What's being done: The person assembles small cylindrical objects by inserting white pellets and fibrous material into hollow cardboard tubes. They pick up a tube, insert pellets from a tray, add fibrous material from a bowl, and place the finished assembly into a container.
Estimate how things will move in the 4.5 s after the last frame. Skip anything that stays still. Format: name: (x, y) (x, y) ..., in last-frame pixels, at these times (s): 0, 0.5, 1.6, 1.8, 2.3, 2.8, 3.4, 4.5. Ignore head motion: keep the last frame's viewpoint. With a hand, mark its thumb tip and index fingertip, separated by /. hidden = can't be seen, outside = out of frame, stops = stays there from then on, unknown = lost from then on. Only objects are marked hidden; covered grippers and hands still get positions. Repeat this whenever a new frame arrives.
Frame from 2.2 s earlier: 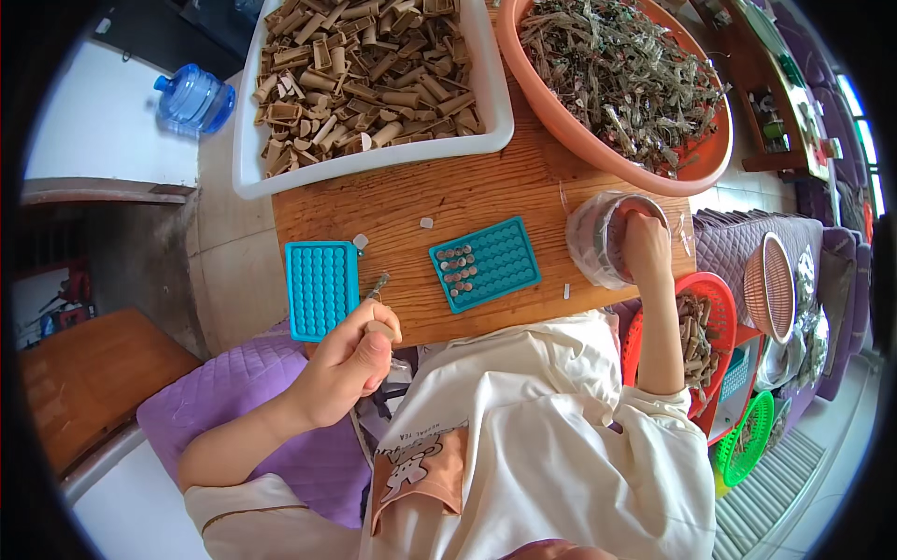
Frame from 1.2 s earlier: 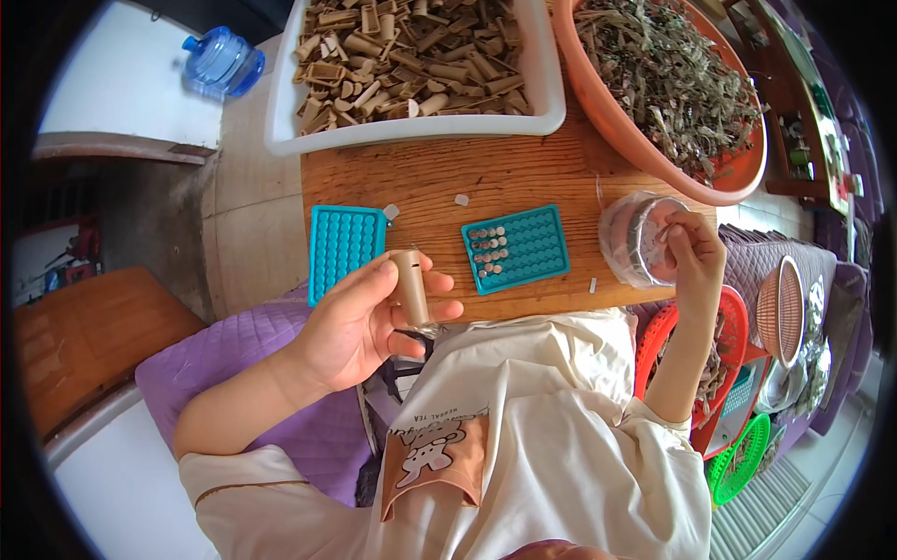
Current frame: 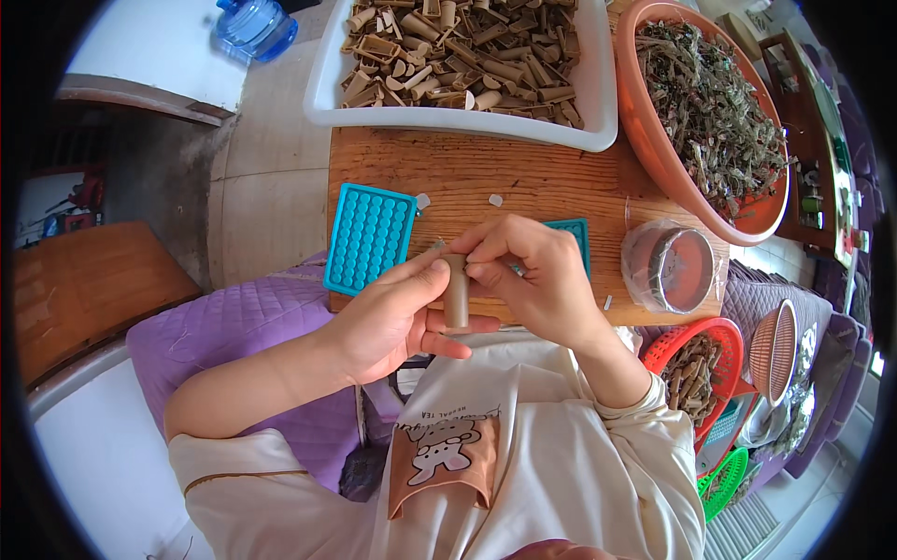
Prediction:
left hand: (441, 254)/(475, 258) (429, 251)/(461, 265) (465, 291)/(474, 283) (466, 284)/(476, 275) (465, 284)/(476, 274) (464, 288)/(477, 282) (467, 292)/(479, 288) (421, 237)/(435, 204)
right hand: (476, 270)/(483, 265) (466, 264)/(468, 254) (742, 366)/(742, 361) (736, 362)/(741, 352) outside (557, 29)/(558, 24) (555, 5)/outside (427, 230)/(428, 226)

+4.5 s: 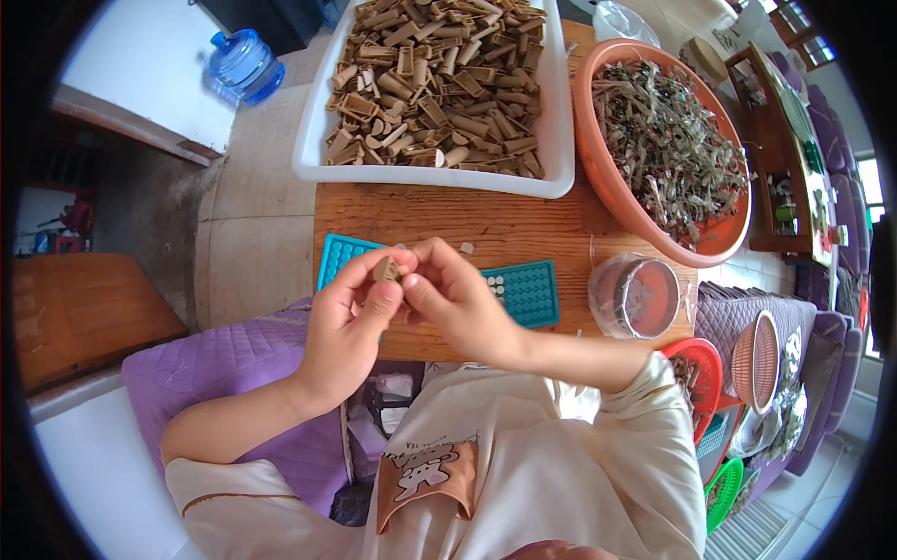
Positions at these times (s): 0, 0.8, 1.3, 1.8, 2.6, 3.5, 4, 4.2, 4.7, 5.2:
tan half-tube shell: (388, 274) (408, 330) (416, 334) (424, 311) (414, 312) (410, 283) (402, 289) (395, 285) (394, 288) (385, 280)
wire bundle with small circuit board: hidden hidden (769, 103) (611, 191) (428, 320) (411, 288) (404, 287) (396, 283) (393, 281) (383, 274)
left hand: (396, 285)/(408, 256) (406, 287)/(438, 325) (413, 295)/(442, 328) (428, 320)/(436, 280) (432, 348)/(429, 282) (390, 267)/(422, 245) (398, 281)/(415, 262) (394, 280)/(402, 252) (384, 278)/(403, 258) (376, 275)/(393, 247)
right hand: (402, 279)/(403, 275) (680, 124)/(681, 110) (780, 109)/(780, 104) (616, 191)/(615, 184) (429, 331)/(441, 318) (423, 311)/(415, 282) (430, 314)/(433, 296) (430, 311)/(443, 287) (417, 317)/(439, 263) (418, 321)/(436, 263)

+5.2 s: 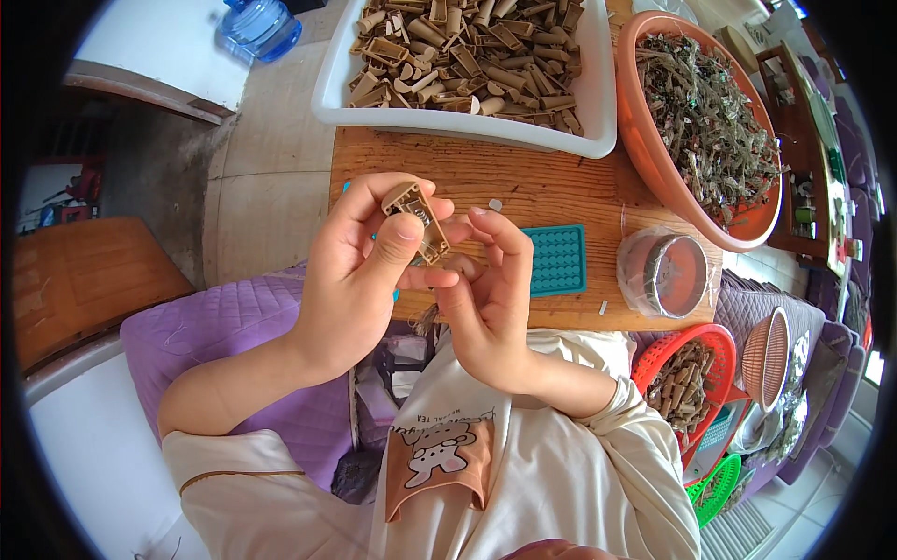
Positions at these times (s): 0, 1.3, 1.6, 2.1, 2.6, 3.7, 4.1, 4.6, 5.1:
tan half-tube shell: (418, 224) (438, 229) (456, 251) (467, 279) (476, 288) (476, 301) (468, 300) (466, 294) (478, 304)
wire bundle with small circuit board: (416, 217) (441, 232) (453, 255) (467, 268) (473, 291) (471, 303) (465, 301) (463, 296) (474, 304)
left hand: (409, 216)/(428, 188) (446, 236)/(454, 211) (460, 265)/(467, 238) (479, 281)/(484, 251) (479, 310)/(487, 271) (470, 319)/(489, 288) (456, 315)/(474, 292) (463, 308)/(484, 292) (474, 317)/(489, 291)
right hand: (448, 276)/(474, 211) (432, 258)/(450, 201) (437, 276)/(442, 229) (536, 242)/(535, 231) (486, 304)/(506, 295) (506, 310)/(525, 306) (491, 310)/(496, 309) (532, 263)/(533, 251) (492, 314)/(510, 307)

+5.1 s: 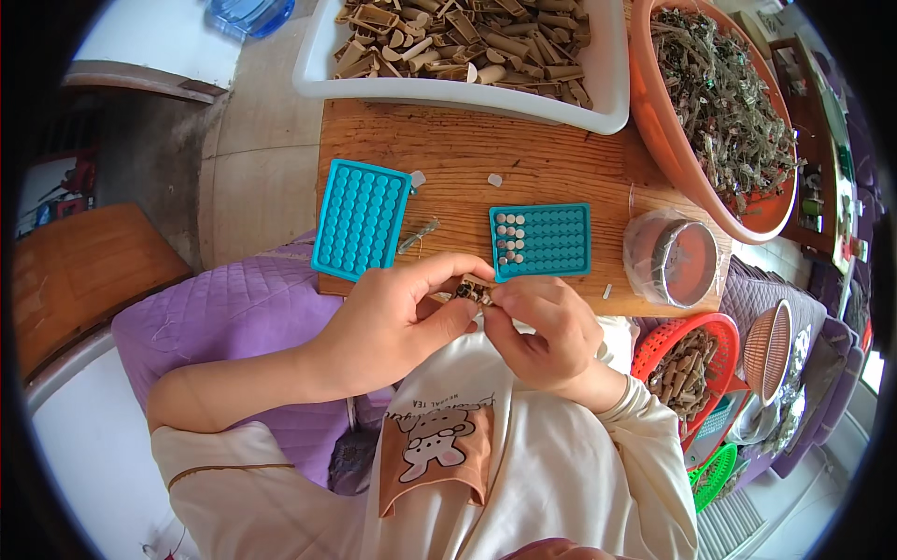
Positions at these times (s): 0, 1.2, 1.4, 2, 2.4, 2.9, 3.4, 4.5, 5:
tan half-tube shell: (472, 293) (453, 264) (450, 257) (417, 201) (405, 183) (414, 206) (423, 252) (446, 275) (448, 278)
tan slotted half-tube shell: hidden hidden hidden (542, 100) (463, 183) (446, 205) (425, 266) (454, 275) (456, 277)
wire bundle with small circuit board: (468, 293) (454, 251) (451, 248) (414, 194) (417, 196) (380, 152) (382, 189) hidden hidden
left hand: (468, 308)/(485, 279) (461, 263)/(474, 241) (462, 267)/(475, 236) (390, 188)/(418, 142) (406, 208)/(413, 142) (419, 241)/(414, 161) (456, 297)/(445, 225) (453, 261)/(471, 275) (457, 267)/(470, 280)
right hand: (488, 304)/(507, 300) (461, 33)/(456, 21) (463, 38)/(463, 31) (540, 118)/(542, 88) (467, 214)/(473, 177) (430, 231)/(450, 201) (370, 285)/(379, 250) (670, 244)/(668, 235) (683, 255)/(682, 250)

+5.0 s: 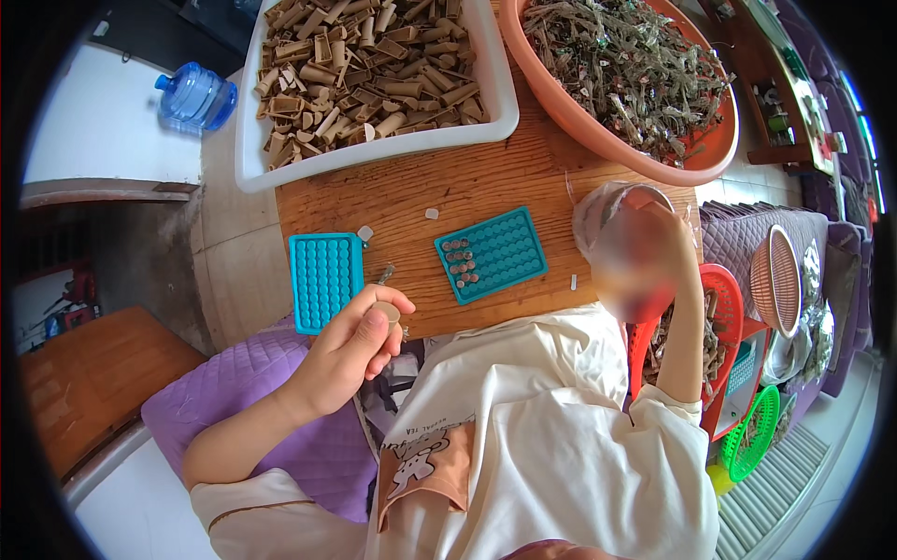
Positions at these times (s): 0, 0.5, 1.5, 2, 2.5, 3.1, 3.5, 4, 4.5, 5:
tan half-tube shell: (384, 316) (388, 318) (389, 319) (394, 321) (394, 323) (375, 313) (360, 284) (411, 347) (431, 342) hidden
tan slotted half-tube shell: (391, 314) (393, 314) (396, 317) (399, 320) (398, 320) (381, 312) (360, 276) (420, 342) (438, 338) hidden
wire bundle with small circuit board: hidden hidden hidden hidden hidden hidden hidden (443, 245) (414, 264) hidden
small pale plastic tab: hidden (644, 217) (524, 259) (409, 299) (402, 299) (374, 281) (353, 267) hidden hidden hidden
left hand: (382, 306)/(410, 312) (385, 305)/(413, 317) (371, 295)/(405, 286) (374, 293)/(417, 290) (379, 295)/(413, 291) (357, 281)/(396, 287) (356, 303)/(342, 262) (426, 421)/(382, 304) (441, 399)/(420, 291) (428, 382)/(437, 320)
right hand: (639, 222)/(638, 217) (649, 219)/(643, 206) (495, 290)/(490, 255) (434, 298)/(421, 277) (420, 297)/(412, 288) (398, 284)/(378, 276) (425, 251)/(414, 260) (429, 377)/(379, 333) (438, 371)/(429, 330) (714, 333)/(720, 332)

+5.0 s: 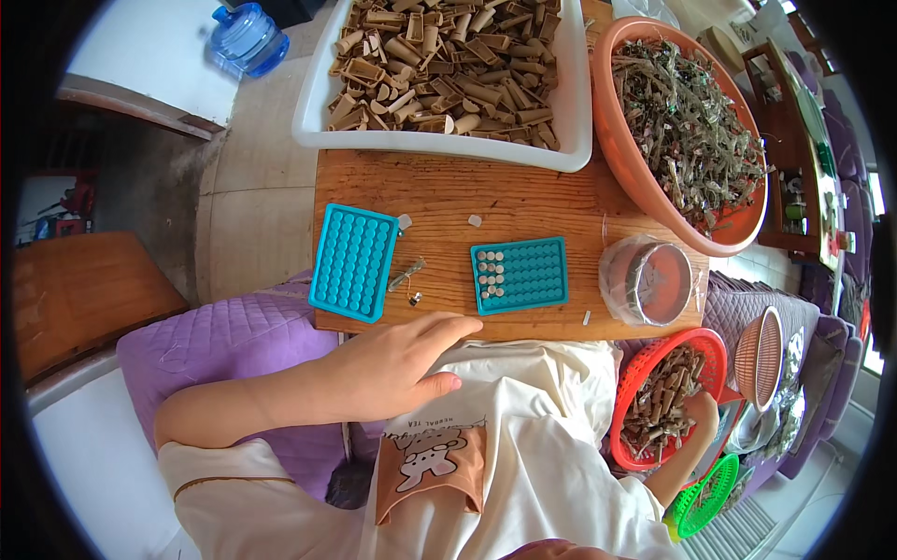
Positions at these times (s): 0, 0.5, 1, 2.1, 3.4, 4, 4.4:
tan half-tube shell: hidden hidden hidden (405, 265) (439, 309) (431, 306) (399, 323)
tangled wires with small circuit boards: hidden hidden hidden hidden hidden (730, 140) (508, 257)
left hand: (453, 383)/(475, 324) (450, 387)/(471, 343) (445, 385)/(460, 351) (409, 266)/(420, 240) (451, 310)/(460, 294) (435, 315)/(454, 298) (467, 355)/(446, 263)
right hand: (693, 393)/(699, 394) (491, 81)/(485, 69) (462, 92)/(449, 83) (543, 204)/(537, 198) (739, 144)/(734, 140) (733, 139)/(721, 126) (528, 253)/(511, 224)

